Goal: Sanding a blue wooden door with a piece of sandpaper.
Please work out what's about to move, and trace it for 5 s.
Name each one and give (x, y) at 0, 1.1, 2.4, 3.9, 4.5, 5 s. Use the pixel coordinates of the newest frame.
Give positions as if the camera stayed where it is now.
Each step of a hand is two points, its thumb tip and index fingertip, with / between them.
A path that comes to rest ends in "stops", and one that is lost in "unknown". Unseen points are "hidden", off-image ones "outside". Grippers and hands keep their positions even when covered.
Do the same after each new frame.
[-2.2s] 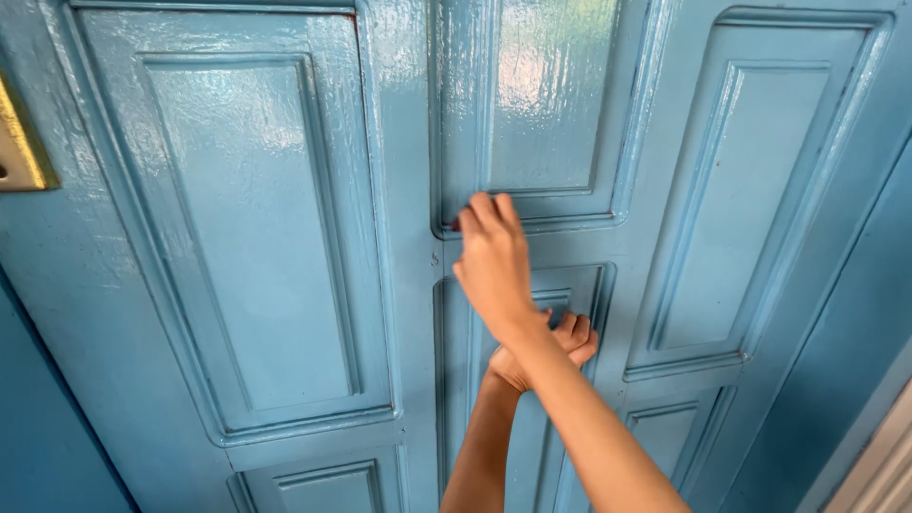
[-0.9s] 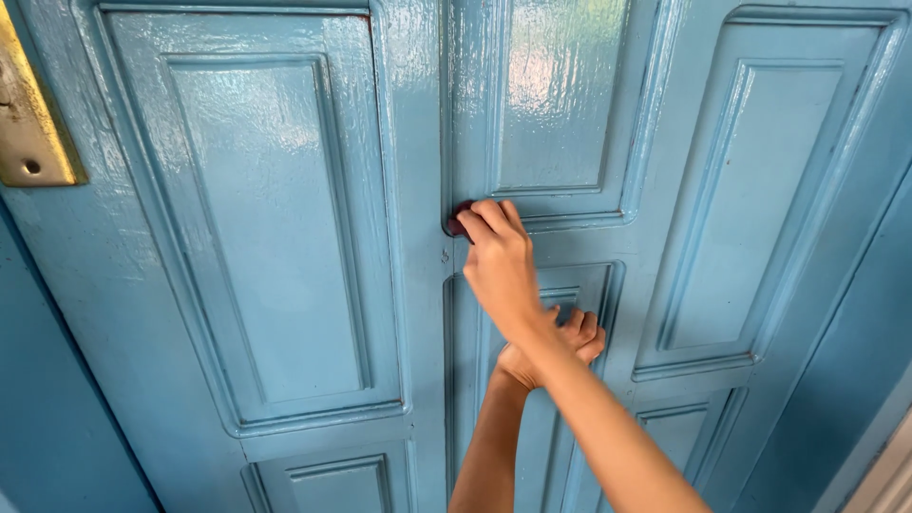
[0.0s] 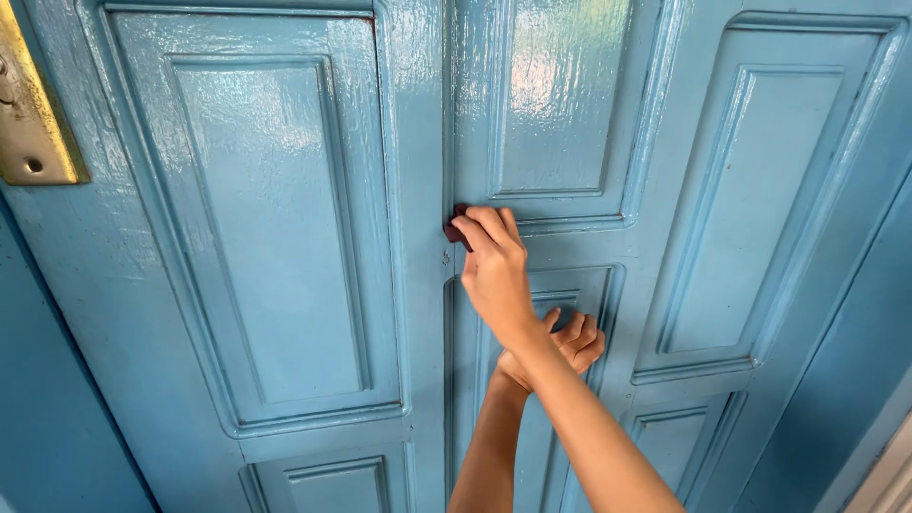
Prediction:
folded dark maroon sandpaper: (457, 227) (533, 226) (608, 216) (756, 203) (780, 181) (779, 176)
right hand: (479, 244)/(462, 214) (547, 260)/(533, 225) (621, 241)/(610, 221) (752, 198)/(772, 155) (790, 182)/(792, 114) (791, 178)/(812, 101)

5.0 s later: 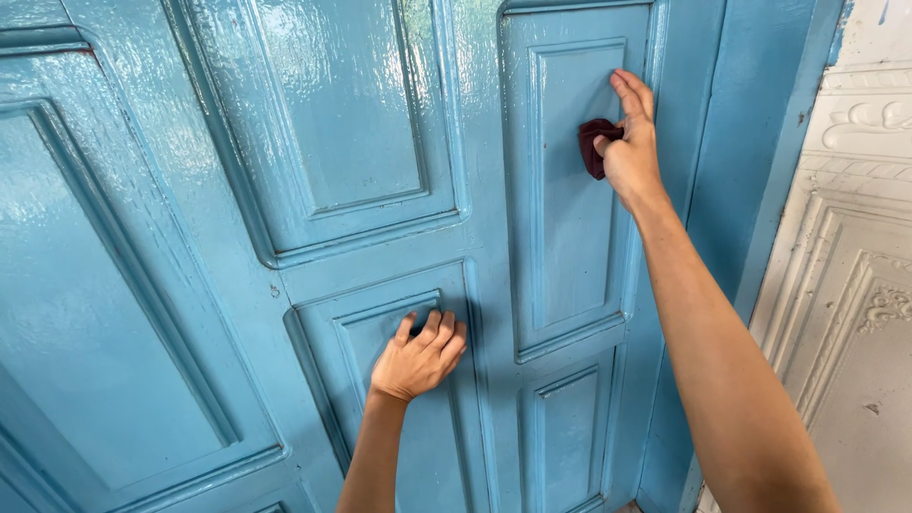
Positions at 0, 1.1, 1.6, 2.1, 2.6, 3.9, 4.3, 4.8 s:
folded dark maroon sandpaper: (597, 147) (597, 147) (631, 149) (664, 179) (661, 224) (546, 335) (553, 332) (553, 337)
right hand: (607, 147)/(607, 73) (602, 151)/(604, 76) (641, 153)/(652, 77) (673, 178)/(648, 133) (650, 222)/(631, 177) (557, 355)/(536, 334) (572, 356)/(545, 333) (569, 353)/(552, 332)

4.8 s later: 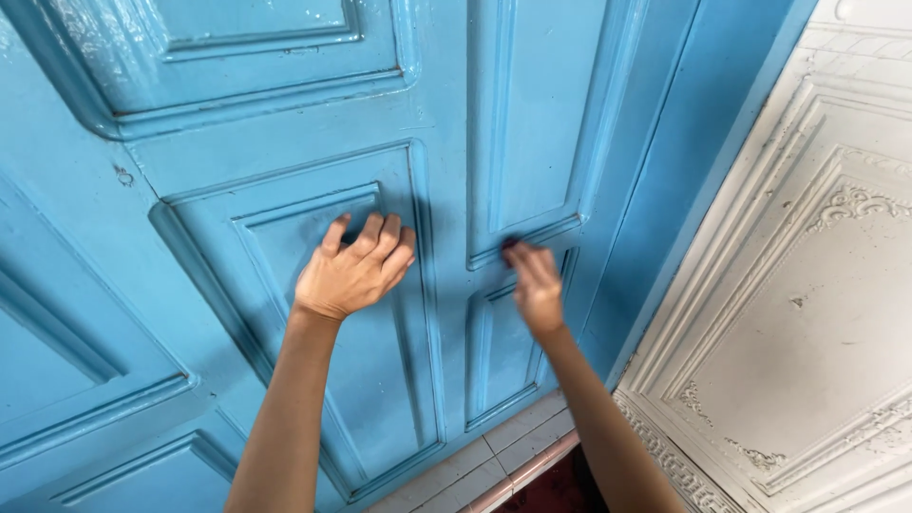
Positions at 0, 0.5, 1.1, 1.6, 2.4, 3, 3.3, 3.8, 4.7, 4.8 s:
folded dark maroon sandpaper: (510, 252) (556, 228) (578, 225) (579, 234) (579, 228) (589, 221) (579, 226) (561, 231) (584, 226) (582, 228)
right hand: (526, 269)/(510, 247) (572, 251)/(558, 220) (585, 249)/(574, 220) (580, 238)/(575, 220) (585, 240)/(576, 218) (596, 225)/(587, 207) (588, 231)/(575, 215) (582, 236)/(564, 218) (593, 232)/(588, 214) (585, 235)/(579, 217)

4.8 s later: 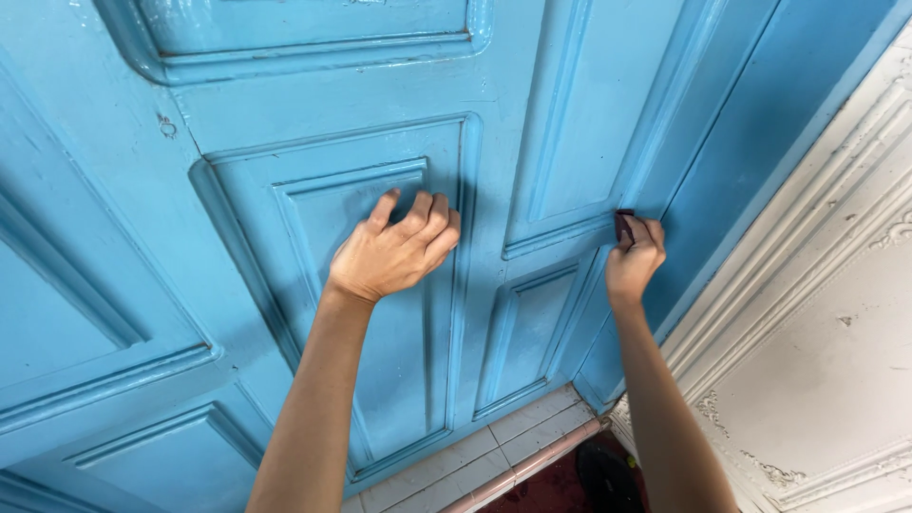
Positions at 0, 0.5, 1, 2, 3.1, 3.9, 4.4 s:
folded dark maroon sandpaper: (624, 225) (598, 226) (562, 231) (580, 225) (513, 247) (511, 251) (516, 258)
right hand: (626, 233)/(623, 213) (605, 238)/(597, 215) (584, 249)/(567, 223) (584, 237)/(571, 214) (522, 266)/(513, 238) (519, 258)/(515, 240) (521, 250)/(512, 241)

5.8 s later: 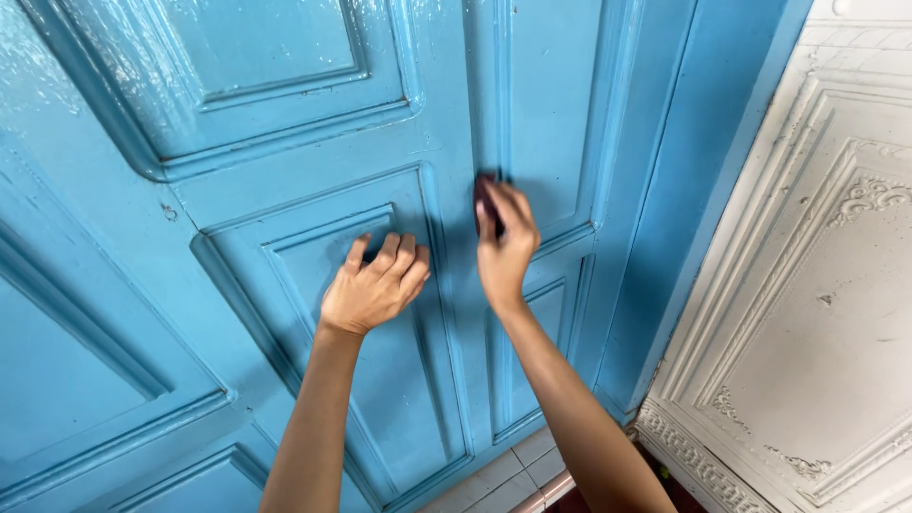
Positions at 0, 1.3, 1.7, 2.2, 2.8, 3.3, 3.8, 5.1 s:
folded dark maroon sandpaper: (487, 204) (462, 281) (446, 269) (457, 170) (491, 210) (490, 136) (486, 247) (461, 233)
left hand: (422, 269)/(419, 250) (420, 268)/(416, 251) (422, 270)/(417, 251) (420, 267)/(417, 251) (420, 272)/(422, 255) (424, 275)/(421, 257) (424, 275)/(420, 261) (433, 286)/(424, 277)
right hand: (483, 201)/(487, 179) (475, 288)/(457, 273) (459, 274)/(442, 260) (474, 195)/(456, 156) (489, 205)/(489, 186) (488, 136)/(487, 112) (485, 248)/(485, 228) (481, 248)/(453, 221)

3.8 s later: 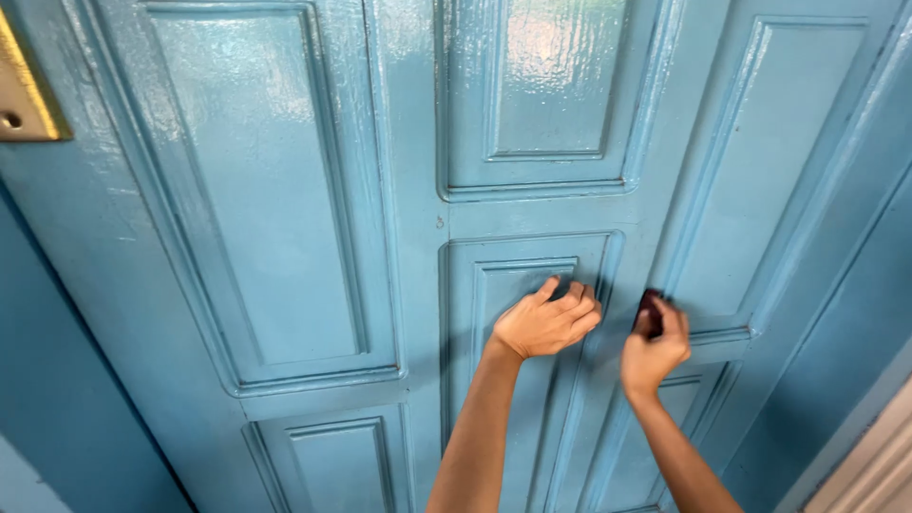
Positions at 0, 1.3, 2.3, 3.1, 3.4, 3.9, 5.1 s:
folded dark maroon sandpaper: (650, 312) (631, 293) (546, 185) (474, 181) (450, 193) (469, 185) (463, 189)
left hand: (588, 321)/(589, 307) (596, 332)/(591, 322) (323, 251)/(314, 235) (335, 252)/(319, 241) stops
right hand: (648, 312)/(654, 295) (646, 312)/(629, 280) (568, 215)/(546, 181) (480, 181)/(468, 165) (470, 208)/(443, 180) (500, 202)/(455, 179) (486, 200)/(450, 176)

